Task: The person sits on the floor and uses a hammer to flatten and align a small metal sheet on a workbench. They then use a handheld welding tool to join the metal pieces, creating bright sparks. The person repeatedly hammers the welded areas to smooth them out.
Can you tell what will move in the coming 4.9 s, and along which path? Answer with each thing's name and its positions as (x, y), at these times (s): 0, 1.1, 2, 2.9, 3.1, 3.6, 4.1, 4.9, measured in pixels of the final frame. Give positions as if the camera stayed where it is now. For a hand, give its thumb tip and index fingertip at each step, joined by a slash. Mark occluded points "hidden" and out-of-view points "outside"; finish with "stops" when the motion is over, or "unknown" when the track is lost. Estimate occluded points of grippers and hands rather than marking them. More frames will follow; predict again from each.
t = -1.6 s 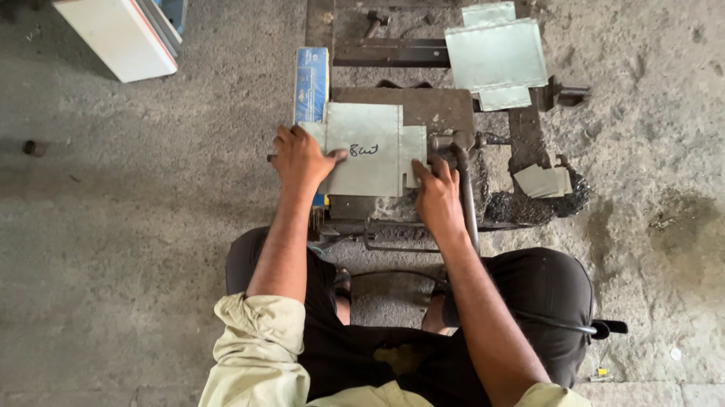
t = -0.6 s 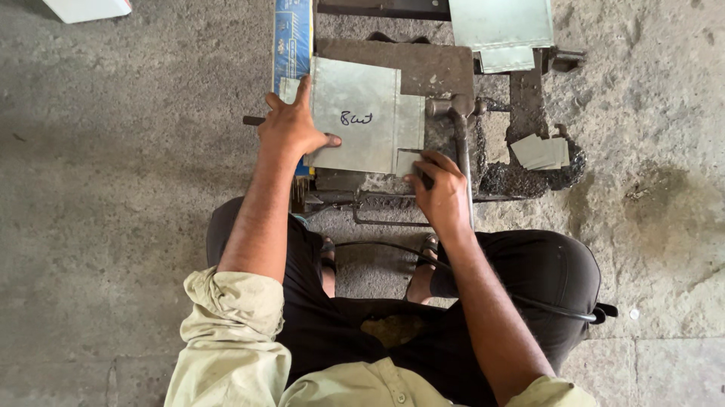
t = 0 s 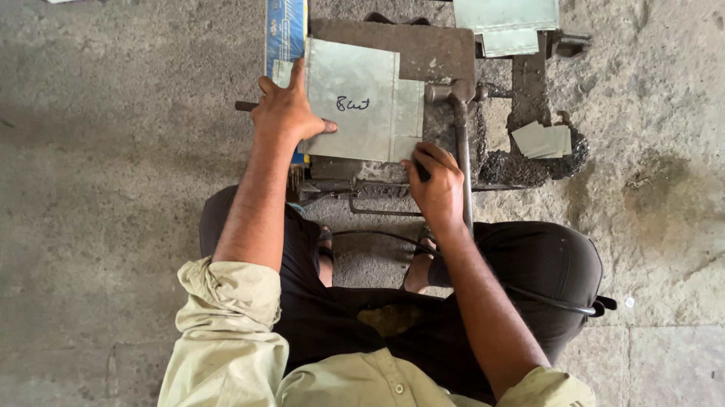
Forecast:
metal sheet with black handwriting: (350, 103) (351, 103) (350, 101) (347, 89) (347, 88) (348, 89) (348, 86) (344, 80)
black welding electrode holder: (604, 305) (604, 305) (610, 285) (593, 203) (589, 201) (589, 201) (595, 206) (589, 205)
left hand: (336, 132)/(294, 58) (336, 132)/(297, 58) (333, 129)/(295, 53) (327, 117)/(288, 34) (329, 117)/(290, 38) (329, 119)/(290, 39) (331, 116)/(295, 35) (328, 111)/(293, 28)
right hand: (407, 161)/(417, 154) (578, 172)/(583, 174) (619, 299)/(608, 277) (544, 198)/(614, 195) (540, 200)/(609, 194) (541, 200)/(608, 192) (545, 202)/(614, 198) (540, 203)/(607, 194)

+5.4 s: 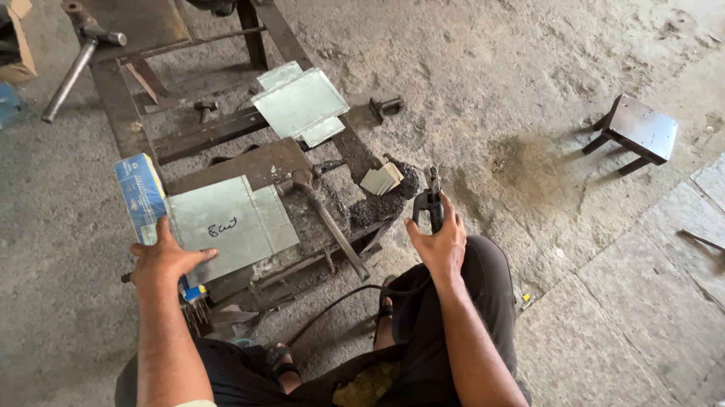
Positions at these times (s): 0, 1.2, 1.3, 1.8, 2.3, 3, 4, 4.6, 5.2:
right hand: (408, 223)/(442, 193) (417, 214)/(449, 194) (419, 212)/(452, 194) (412, 219)/(444, 195) (428, 208)/(452, 197) (408, 233)/(434, 199) (407, 225)/(442, 197) (440, 206)/(443, 202) (405, 234)/(422, 197)

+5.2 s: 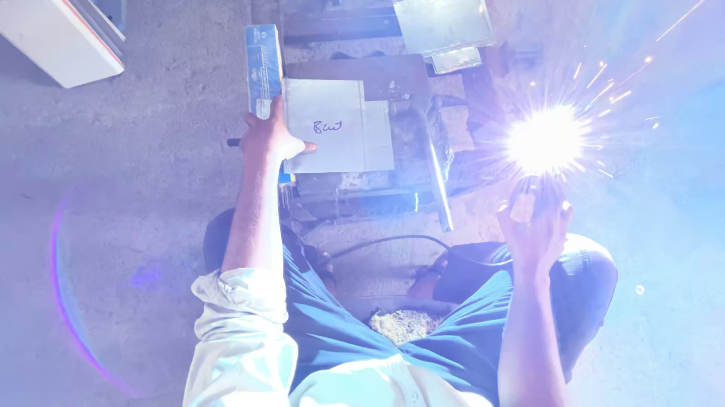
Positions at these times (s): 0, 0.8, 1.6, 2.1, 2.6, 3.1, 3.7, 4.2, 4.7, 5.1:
black welding electrode holder: (540, 198) (563, 179) (552, 176) (555, 191) (552, 178) (547, 178) (553, 178) (552, 181) (559, 176) (541, 165)
right hand: (506, 207)/(548, 175) (540, 185)/(572, 179) (521, 188)/(569, 179) (566, 186)/(562, 189) (520, 188)/(569, 180) (515, 187)/(564, 177) (519, 187)/(564, 175) (545, 185)/(559, 180) (520, 181)/(572, 174) (507, 179)/(556, 162)

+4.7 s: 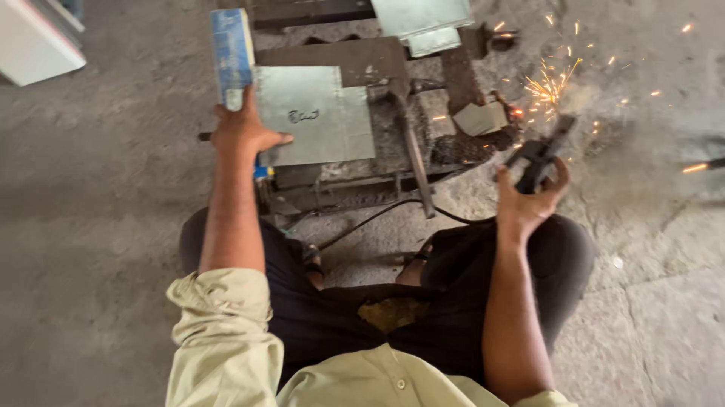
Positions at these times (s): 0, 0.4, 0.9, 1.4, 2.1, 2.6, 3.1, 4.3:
black welding electrode holder: (542, 161) (524, 150) (521, 170) (520, 158) (398, 192) (396, 196) (395, 196) (485, 166)
right hand: (504, 166)/(554, 158) (491, 164)/(538, 147) (491, 174)/(533, 149) (509, 171)/(535, 146) (406, 211)/(412, 189) (403, 212)/(407, 193) (405, 212)/(408, 193) (500, 185)/(497, 163)

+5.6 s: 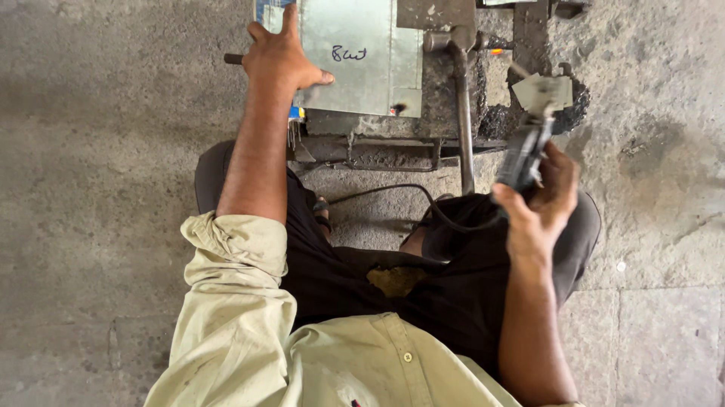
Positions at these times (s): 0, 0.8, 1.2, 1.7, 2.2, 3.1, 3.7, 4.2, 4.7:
black welding electrode holder: (526, 153) (453, 139) stops
left hand: (328, 82)/outside (330, 74)/(292, 20) (331, 78)/(288, 10) (330, 80)/(290, 10) (328, 81)/(291, 1) (329, 79)/(290, 6) (327, 76)/outside (328, 77)/(290, 3) (330, 80)/(290, 11)
right hand: (501, 186)/(549, 147) (425, 179)/(467, 134) stops

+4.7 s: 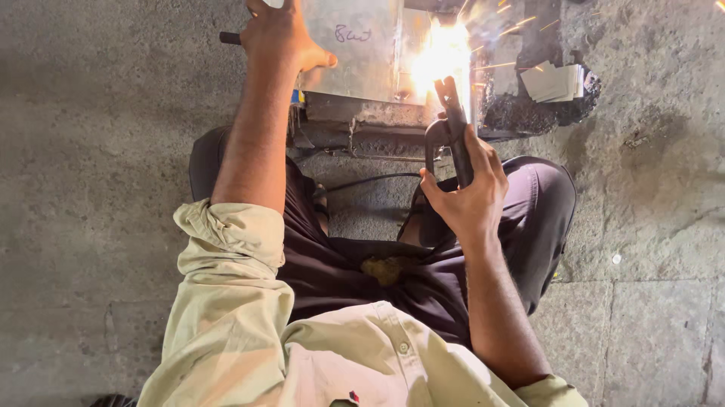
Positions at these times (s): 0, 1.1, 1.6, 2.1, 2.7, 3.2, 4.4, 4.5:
metal sheet with black handwriting: (351, 40) (351, 39) (351, 39) (353, 38) (352, 45) (376, 40) (383, 83) (383, 83)
black welding electrode holder: (455, 133) (461, 132) (454, 131) (445, 130) (579, 228) (597, 235) stops
steel hammer: (471, 75) (471, 75) (471, 75) (471, 75) (471, 75) (471, 75) outside (436, 1)
left hand: (329, 65)/outside (330, 61)/(292, 0) (333, 57)/(291, 2) (332, 59)/(294, 7) (351, 53)/outside (374, 9)/outside unknown
right hand: (428, 172)/(472, 125) (429, 171)/(478, 125) (424, 171)/(469, 132) (415, 171)/(458, 131) (605, 236)/(579, 222) (509, 137)/(520, 129) (405, 35)/(409, 17) (404, 38)/(405, 21)

